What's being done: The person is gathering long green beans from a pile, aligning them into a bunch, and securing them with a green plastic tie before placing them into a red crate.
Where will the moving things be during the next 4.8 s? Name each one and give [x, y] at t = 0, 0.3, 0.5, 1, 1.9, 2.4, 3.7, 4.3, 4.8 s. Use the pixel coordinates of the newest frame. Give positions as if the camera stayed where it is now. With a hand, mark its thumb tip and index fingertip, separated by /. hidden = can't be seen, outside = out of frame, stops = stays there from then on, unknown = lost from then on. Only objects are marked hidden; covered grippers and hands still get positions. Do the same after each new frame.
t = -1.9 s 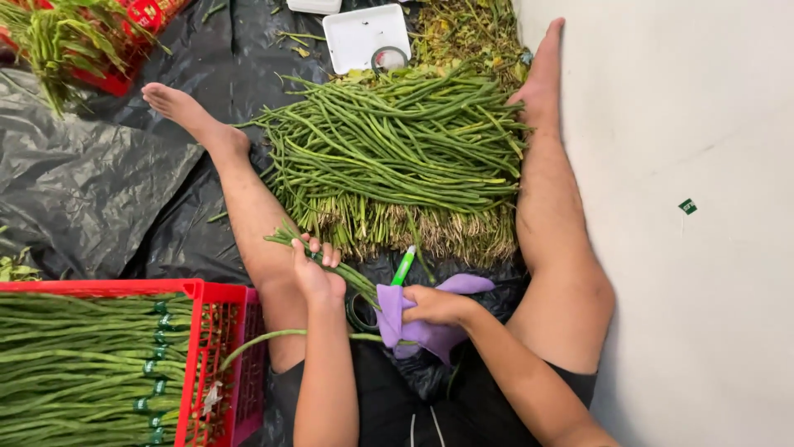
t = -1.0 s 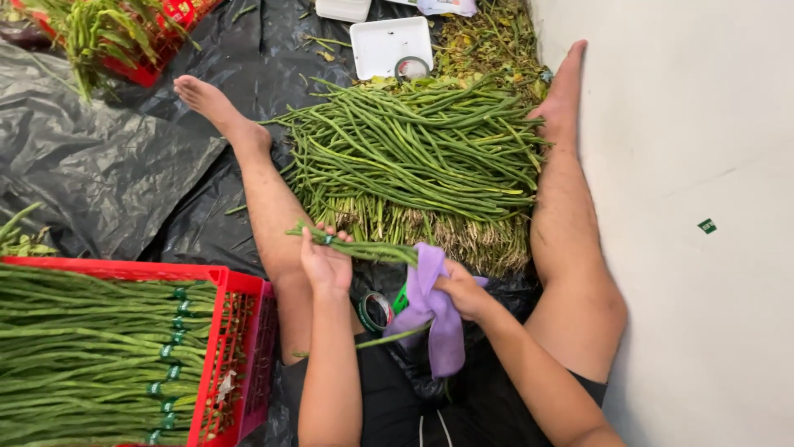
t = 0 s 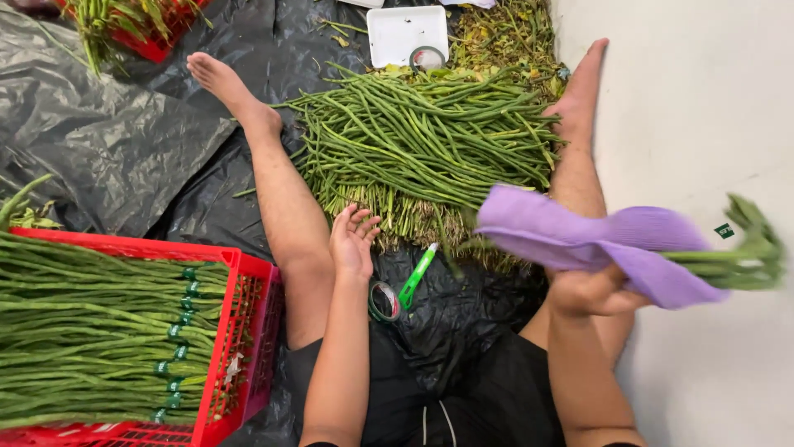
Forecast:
tied bunch of long green beans: [695, 264] [440, 213] [427, 222] [401, 252] [467, 263] [482, 270] [464, 257] [471, 262] [473, 251]
purple cloth: [595, 242] [497, 272] [487, 287] [466, 277] [505, 275] [540, 263] [541, 283] stops
left hand: [344, 214]/[353, 208] [354, 213]/[363, 210] [376, 217]/[380, 215] [382, 210]/[386, 204] [473, 265]/[474, 274] [482, 277]/[478, 287] [475, 274]/[471, 265] [472, 285]/[469, 274] [456, 269]/[463, 249]
right hand: [614, 256]/[636, 248] [463, 259]/[467, 254] [445, 272]/[450, 262] [443, 275]/[435, 264] [495, 243]/[484, 250] [558, 225]/[539, 224] [509, 232]/[502, 222] [550, 230]/[548, 217] [571, 226]/[577, 213]

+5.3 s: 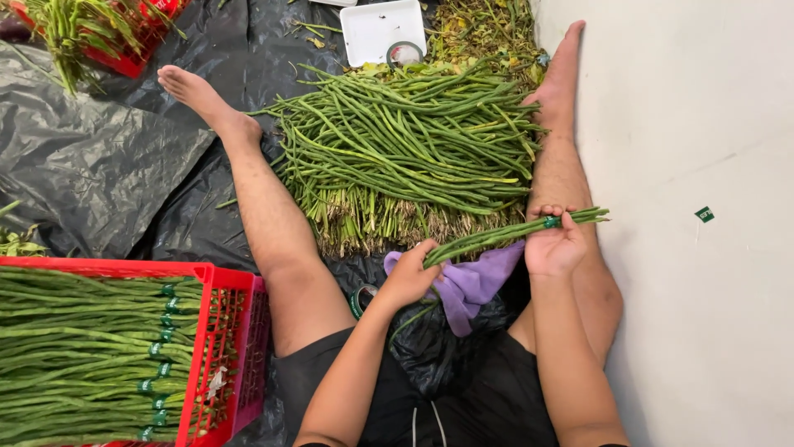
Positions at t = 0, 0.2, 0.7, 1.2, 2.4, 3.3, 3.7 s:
tied bunch of long green beans: [452, 250] [452, 252] [438, 245] [417, 234] [386, 220] [358, 248] [326, 249]
left hand: [440, 269]/[448, 262] [441, 270]/[448, 266] [421, 256]/[424, 245] [396, 246]/[398, 233] [368, 231]/[368, 211] [348, 218]/[348, 226] [300, 211]/[305, 220]
right hand: [568, 213]/[572, 205] [569, 213]/[575, 205] [566, 212]/[573, 203] [547, 209]/[553, 203] [459, 254]/[459, 260] [396, 305]/[402, 292] [379, 310]/[380, 292]

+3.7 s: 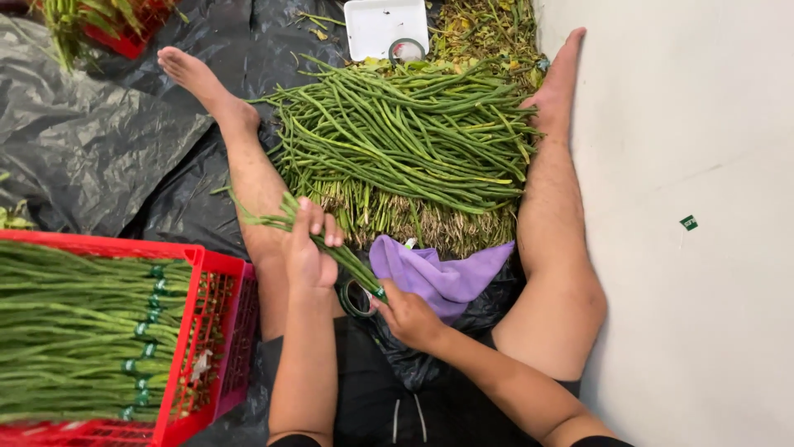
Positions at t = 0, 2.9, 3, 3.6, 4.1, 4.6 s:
tied bunch of long green beans: [325, 241] outside outside outside [11, 352] outside
left hand: [302, 202]/[306, 210] outside outside unknown
right hand: [376, 304]/[376, 287] [156, 337]/[159, 329] [155, 338]/[160, 330] [148, 341]/[105, 317] [157, 341]/[153, 323] [133, 345]/[145, 331]

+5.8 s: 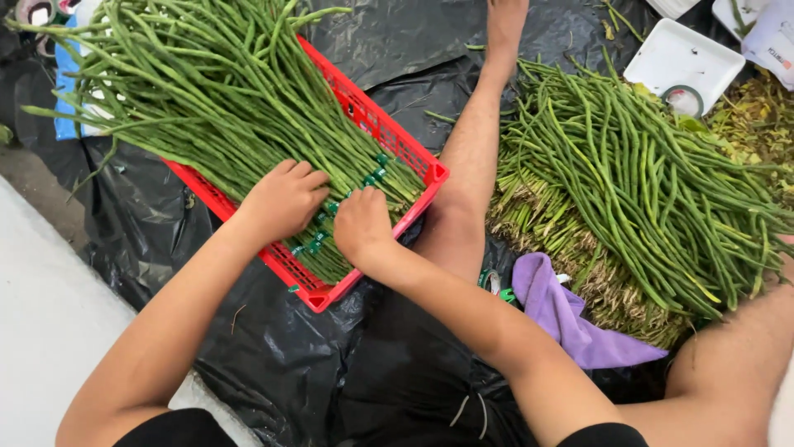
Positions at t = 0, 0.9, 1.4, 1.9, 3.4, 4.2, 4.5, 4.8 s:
tied bunch of long green beans: [261, 143] [254, 147] [246, 152] [251, 147] [257, 140] [261, 140] [257, 139] [253, 136]
left hand: [322, 197]/[317, 195] [322, 203]/[319, 214] [295, 189]/[303, 140] [292, 164]/[301, 110] [248, 106]/[243, 41] [285, 160]/[305, 126] [329, 176]/[340, 134] [333, 186]/[342, 137]

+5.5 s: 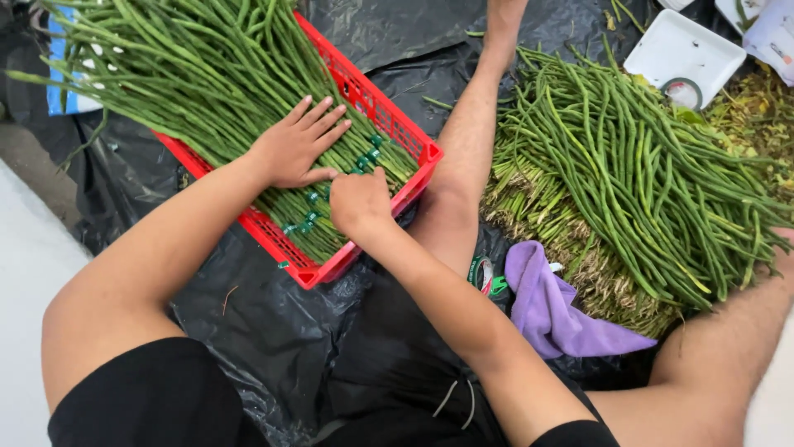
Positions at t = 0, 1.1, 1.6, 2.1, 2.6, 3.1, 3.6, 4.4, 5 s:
single long green bean: hidden hidden hidden hidden hidden hidden [569, 268] [558, 253] [562, 293]
left hand: [337, 178]/[350, 122] [355, 208]/[385, 183] [335, 165]/[358, 135] [380, 206]/[398, 185] [413, 181]/[433, 157] [575, 261]/[583, 252] [568, 267]/[571, 267] [564, 248]/[572, 245] [561, 298]/[565, 296]
right hand: [339, 195]/[348, 195] [332, 161]/[341, 145] [312, 179]/[323, 183] [337, 212]/[348, 220] [568, 329]/[570, 320] [588, 286]/[609, 274] [560, 280]/[564, 277] [557, 270]/[572, 251] [580, 265]/[595, 241]

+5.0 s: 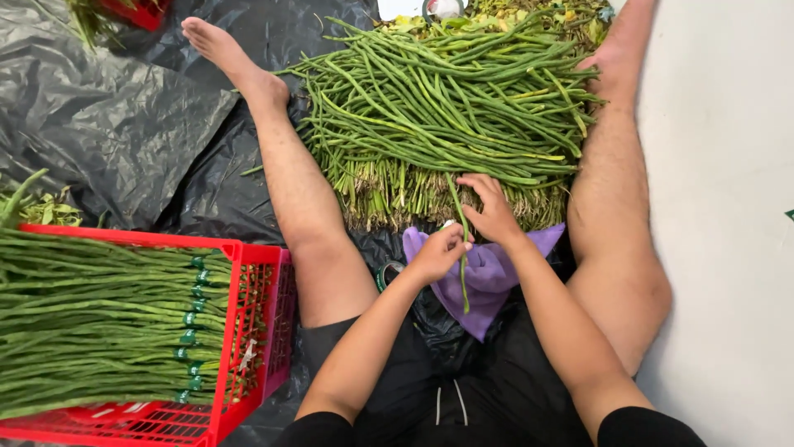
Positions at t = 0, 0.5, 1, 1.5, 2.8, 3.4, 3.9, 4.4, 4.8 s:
purple cloth: [480, 276] [480, 276] [480, 276] [480, 276] [480, 276] [480, 276] [473, 278] [459, 271] [454, 265]
single long green bean: [465, 241] [479, 259] [447, 247] [414, 202] [362, 181] [352, 181] [354, 178] [342, 176] [344, 180]
left hand: [468, 246]/[470, 241] [478, 276]/[478, 268] [430, 203]/[446, 188] [411, 204]/[423, 196] [386, 190]/[390, 183] [399, 192]/[402, 190] [407, 194]/[407, 193] [382, 188]/[383, 177] [391, 190]/[391, 177]
right hand: [462, 208]/[456, 181] [456, 220]/[452, 214] [450, 254]/[441, 242] [454, 234]/[448, 223] [452, 248]/[449, 246] [462, 259]/[460, 239] [469, 253]/[466, 247] [469, 224]/[460, 212] [465, 227]/[456, 216]

